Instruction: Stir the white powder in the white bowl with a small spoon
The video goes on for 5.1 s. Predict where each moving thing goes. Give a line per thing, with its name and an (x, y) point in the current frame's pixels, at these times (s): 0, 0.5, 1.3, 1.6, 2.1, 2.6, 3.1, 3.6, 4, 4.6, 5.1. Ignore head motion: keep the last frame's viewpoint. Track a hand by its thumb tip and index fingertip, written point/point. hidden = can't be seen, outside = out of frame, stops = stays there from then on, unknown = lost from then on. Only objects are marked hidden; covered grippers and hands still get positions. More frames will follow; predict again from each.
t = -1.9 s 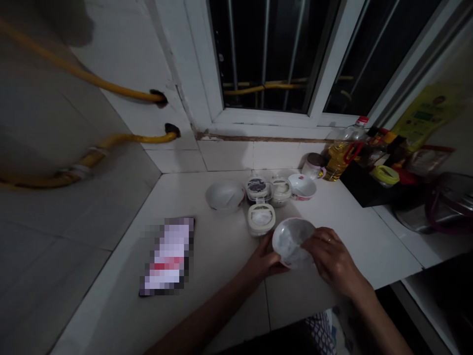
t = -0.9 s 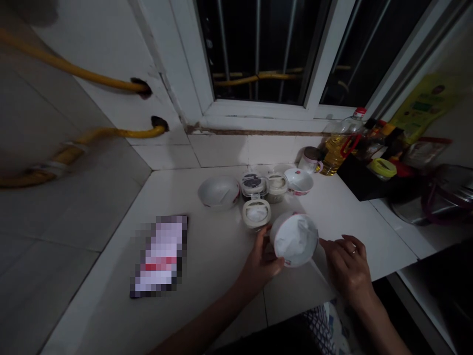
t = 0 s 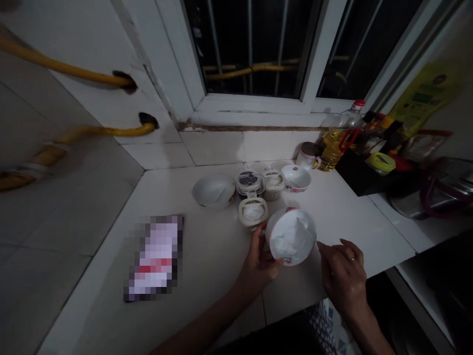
white bowl with white powder: (291, 236) (292, 236) (295, 241) (296, 244) (296, 242) (297, 243) (296, 244) (294, 244) (294, 242) stops
small white plastic spoon: (308, 235) (296, 252) (294, 252) (296, 246) (294, 250) (297, 263) (304, 245) (299, 239) (293, 248) (300, 239) (303, 235)
left hand: (285, 260)/(267, 223) (285, 259)/(267, 222) (282, 259)/(273, 226) (281, 260)/(275, 226) (280, 260)/(277, 226) (281, 256)/(278, 225) (280, 258)/(277, 226) (280, 256)/(274, 224) (281, 250)/(271, 223) (279, 247)/(273, 225) (286, 265)/(282, 244)
right hand: (324, 260)/(311, 250) (320, 260)/(306, 250) (313, 255)/(297, 253) (316, 248)/(299, 242) (314, 267)/(297, 259) (323, 281)/(303, 274) (324, 256)/(312, 252) (317, 242)/(310, 240) (308, 248)/(302, 251) (314, 239)/(311, 240) (319, 233)/(315, 233)

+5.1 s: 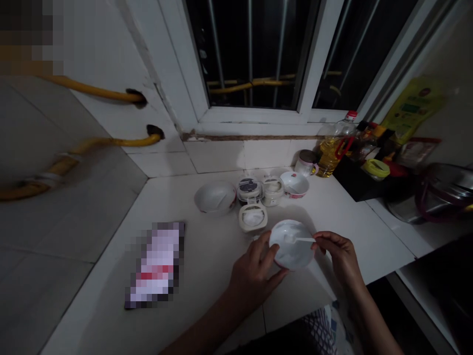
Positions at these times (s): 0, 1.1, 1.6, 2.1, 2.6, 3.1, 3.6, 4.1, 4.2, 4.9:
small white plastic spoon: (302, 240) (290, 221) (291, 251) (296, 242) (298, 233) (272, 220) (299, 234) (298, 245) (300, 243) (284, 211)
right hand: (317, 238)/(313, 238) (306, 222)/(303, 225) (304, 246)/(298, 251) (310, 237)/(307, 239) (312, 229)/(309, 229) (286, 226)/(270, 224) (311, 229)/(305, 232) (310, 234)/(306, 240) (313, 233)/(309, 237) (303, 210)/(297, 212)

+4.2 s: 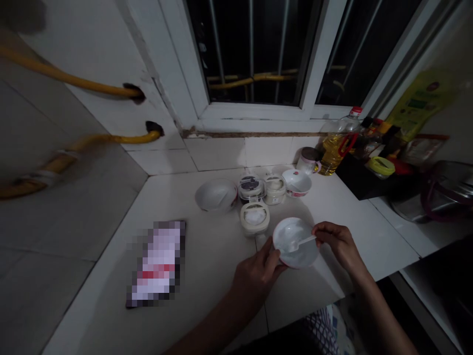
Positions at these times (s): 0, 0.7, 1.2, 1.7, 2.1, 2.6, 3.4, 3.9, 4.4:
small white plastic spoon: (302, 242) (286, 210) (279, 214) (296, 251) (301, 242) (297, 245) (302, 236) (270, 218) (299, 234)
right hand: (316, 232)/(312, 236) (306, 209)/(301, 211) (302, 214)/(296, 217) (306, 241)/(301, 251) (315, 233)/(311, 237) (312, 239)/(305, 244) (318, 228)/(314, 231) (290, 225)/(277, 224) (310, 231)/(303, 235)

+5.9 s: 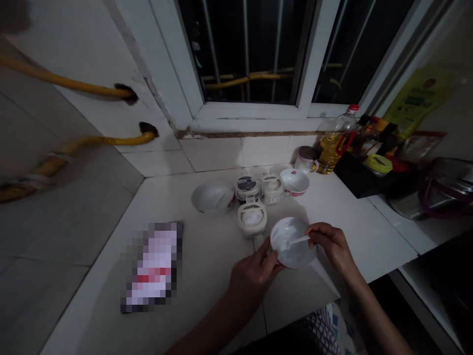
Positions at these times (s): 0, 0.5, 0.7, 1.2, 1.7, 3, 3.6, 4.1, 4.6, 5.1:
small white plastic spoon: (296, 241) (294, 220) (273, 210) (298, 229) (297, 253) (267, 214) (291, 240) (299, 245) (291, 220) (267, 212)
right hand: (310, 232)/(306, 237) (312, 215)/(308, 217) (294, 215)/(284, 216) (312, 226)/(305, 228) (309, 243)/(306, 251) (287, 223)/(272, 222) (307, 240)/(298, 243) (315, 236)/(311, 241) (309, 218)/(306, 221) (292, 221)/(273, 218)

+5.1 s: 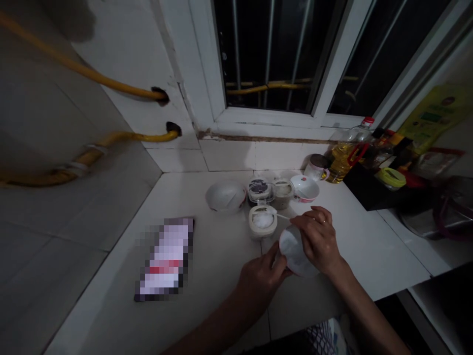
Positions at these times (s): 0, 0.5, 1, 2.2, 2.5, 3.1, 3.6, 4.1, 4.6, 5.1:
small white plastic spoon: (280, 216) (279, 222) (274, 226) (313, 244) (311, 262) (310, 250) (313, 252) (313, 246) (300, 257) (312, 242)
right hand: (304, 228)/(287, 223) (297, 230)/(281, 228) (295, 233)/(277, 232) (329, 246)/(320, 245) (322, 260)/(314, 267) (329, 248)/(324, 255) (329, 248)/(324, 252) (330, 245)/(325, 251) (314, 251)/(312, 263) (330, 238)/(324, 242)

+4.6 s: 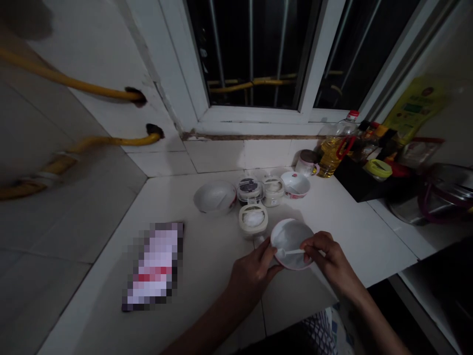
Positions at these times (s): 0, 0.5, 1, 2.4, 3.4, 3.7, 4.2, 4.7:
small white plastic spoon: (292, 252) (303, 236) (269, 220) (289, 249) (301, 235) (306, 235) (306, 264) (313, 248)
left hand: (281, 263)/(279, 249) (282, 263)/(278, 251) (283, 262)/(280, 250) (277, 263)/(276, 243) (279, 262)/(279, 252) (280, 264)/(281, 257) (280, 265)/(280, 260) (280, 266)/(280, 261)
right hand: (305, 245)/(304, 257) (320, 232)/(315, 235) (289, 226)/(275, 224) (305, 255)/(290, 261) (313, 243)/(304, 245) (317, 249)/(308, 249) (324, 266)/(313, 262) (332, 263)/(315, 259)

